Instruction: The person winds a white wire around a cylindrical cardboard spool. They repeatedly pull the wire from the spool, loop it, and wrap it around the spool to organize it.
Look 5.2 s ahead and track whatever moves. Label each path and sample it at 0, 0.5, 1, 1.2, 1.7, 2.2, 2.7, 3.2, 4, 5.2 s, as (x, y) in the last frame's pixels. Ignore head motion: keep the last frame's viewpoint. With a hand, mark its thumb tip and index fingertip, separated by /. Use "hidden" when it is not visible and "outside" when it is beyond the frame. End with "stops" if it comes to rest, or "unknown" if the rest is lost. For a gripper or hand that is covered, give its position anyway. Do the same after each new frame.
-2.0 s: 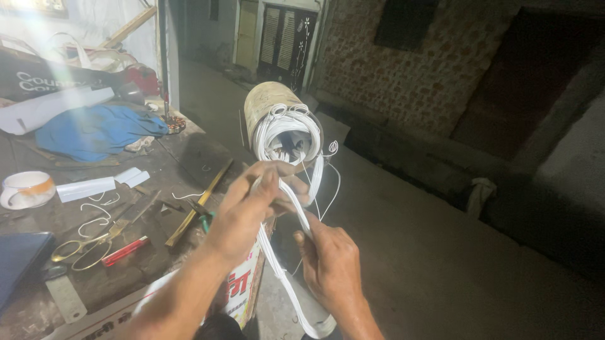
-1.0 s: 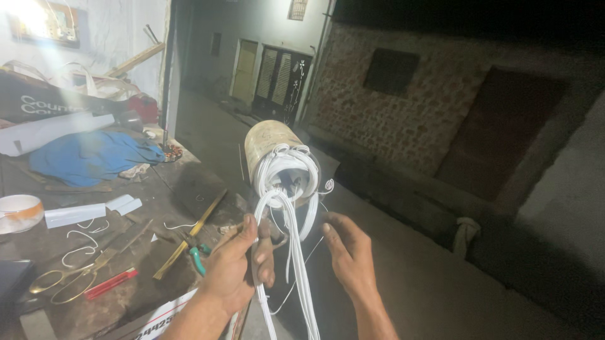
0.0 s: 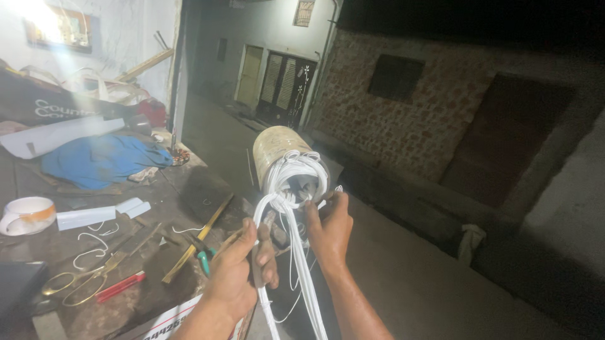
white wire coil: (282, 260) (293, 269) (307, 265) (315, 265) (308, 260) (283, 258) (288, 262) (291, 264) (302, 249) (298, 246)
left hand: (244, 223)/(267, 237) (258, 225)/(278, 237) (273, 217)/(287, 224) (277, 210)/(257, 189) (275, 197)/(260, 156) (265, 199)/(250, 161) (272, 237)/(267, 208) (265, 218)/(264, 207) (269, 215)/(263, 212) (273, 218)/(263, 211)
right hand: (311, 203)/(328, 199) (298, 250)/(311, 234) (317, 226)/(321, 219) (321, 212)/(321, 211) (316, 199)/(314, 203) (302, 203)/(304, 210) (304, 204)/(302, 212) (303, 221)/(305, 212) (299, 211)/(307, 201) (294, 213)/(308, 200)

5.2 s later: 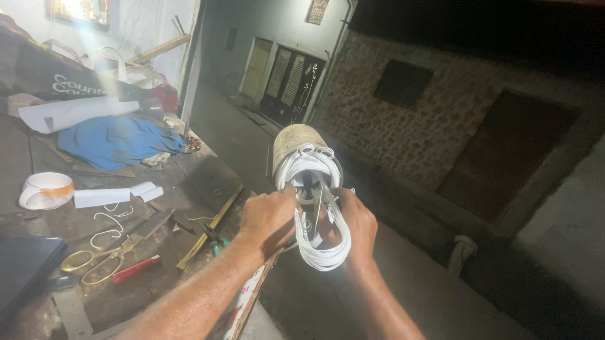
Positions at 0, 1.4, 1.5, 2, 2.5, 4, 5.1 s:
white wire coil: (321, 236) (319, 234) (320, 234) (319, 236) (320, 223) (309, 202) (307, 195)
left hand: (298, 208)/(288, 200) (287, 210)/(285, 204) (287, 211)/(285, 204) (284, 212)/(285, 203) (289, 206)/(285, 206) (287, 210)/(288, 197) (291, 207)/(288, 193)
right hand: (321, 205)/(334, 194) (323, 208)/(324, 186) (324, 210)/(325, 187) (323, 211)/(327, 194) (325, 210)/(332, 197) (335, 197)/(337, 195) (336, 197)/(337, 193)

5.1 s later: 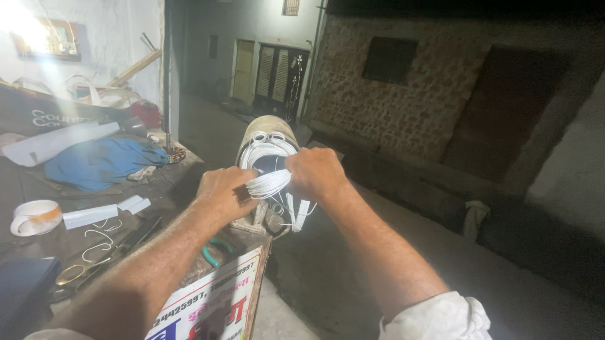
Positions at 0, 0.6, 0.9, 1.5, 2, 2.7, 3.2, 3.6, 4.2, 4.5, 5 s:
white wire coil: (269, 183) (267, 183) (266, 183) (270, 175) (272, 183) (274, 182) (277, 195) (280, 199) (280, 201) (278, 201) (283, 195)
left hand: (257, 198)/(252, 185) (260, 195)/(256, 176) (257, 197)/(258, 177) (259, 190)/(259, 173) (257, 197)/(261, 175) (245, 192)/(258, 175) (252, 208)/(264, 171) (257, 214)/(271, 186) (255, 215)/(277, 191) (250, 214)/(265, 192) (255, 207)/(256, 193)
right hand: (297, 180)/(299, 176) (297, 181)/(299, 176) (295, 182)/(298, 178) (292, 178)/(297, 173) (295, 180)/(295, 173) (297, 179)/(290, 167) (292, 192)/(286, 169) (288, 196)/(286, 167) (296, 195)/(282, 176) (294, 188)/(284, 173) (304, 184)/(298, 171)

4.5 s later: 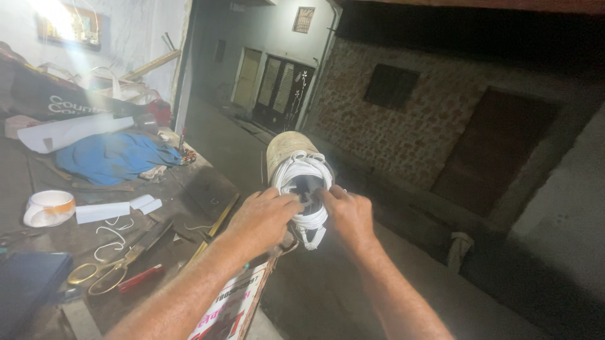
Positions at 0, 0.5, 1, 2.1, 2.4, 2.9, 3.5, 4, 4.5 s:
white wire coil: (310, 217) (313, 212) (311, 215) (310, 214) (310, 213) (311, 213) (314, 208) stops
left hand: (283, 227)/(300, 208) (288, 221)/(289, 208) (284, 229)/(290, 209) (287, 219)/(290, 209) (291, 220)/(289, 210) (291, 218)/(292, 204) (290, 215)/(292, 206) (306, 215)/(302, 204) (309, 209)/(302, 207)
right hand: (324, 207)/(317, 191) (332, 203)/(326, 190) (326, 194)/(325, 190) (324, 199)/(317, 190) (322, 196)/(320, 185) (330, 209)/(319, 187) (332, 206)/(329, 188) (337, 214)/(328, 187) (332, 216)/(326, 194)

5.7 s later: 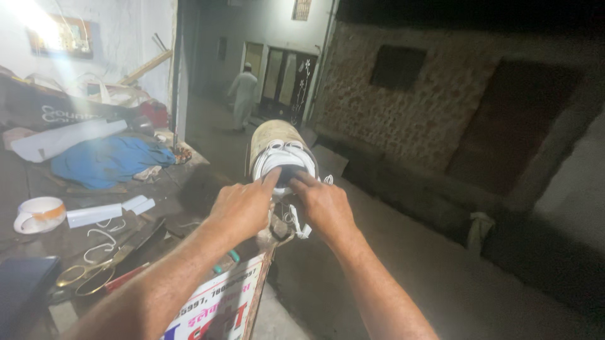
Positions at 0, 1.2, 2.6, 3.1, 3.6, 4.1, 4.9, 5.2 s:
white wire coil: (282, 192) (275, 196) (285, 204) (283, 205) (280, 204) (278, 202) (280, 202) (281, 195)
left hand: (262, 205)/(272, 169) (253, 200)/(253, 190) (267, 191)/(267, 188) (278, 188)/(275, 181) (273, 190)/(271, 183) (258, 204)/(267, 183) (269, 214)/(267, 186) (268, 206)/(263, 186)
right hand: (300, 198)/(292, 185) (291, 200)/(287, 189) (283, 214)/(289, 198) (281, 217)/(286, 202) (284, 215)/(285, 200) (287, 216)/(288, 201) (301, 213)/(294, 194) (300, 200)/(294, 185)

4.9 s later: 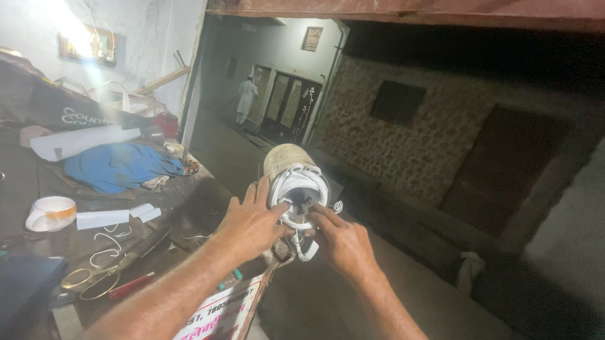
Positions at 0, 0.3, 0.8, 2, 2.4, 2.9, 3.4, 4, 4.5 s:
white wire coil: (297, 223) (297, 216) (293, 218) (296, 217) (300, 215) (299, 216) (307, 214) stops
left hand: (286, 233)/(285, 206) (283, 225)/(280, 205) (292, 228)/(282, 208) (277, 234)/(281, 210) (291, 228)/(283, 212) (285, 223)/(287, 211) (294, 223)/(296, 209) (295, 222)/(296, 212) (291, 228)/(297, 212)
right hand: (315, 235)/(311, 216) (315, 223)/(311, 208) (311, 228)/(308, 210) (305, 228)/(306, 207) (311, 227)/(309, 210) (313, 225)/(310, 212) (329, 232)/(332, 219) (307, 245)/(313, 237) (300, 239)/(307, 235)

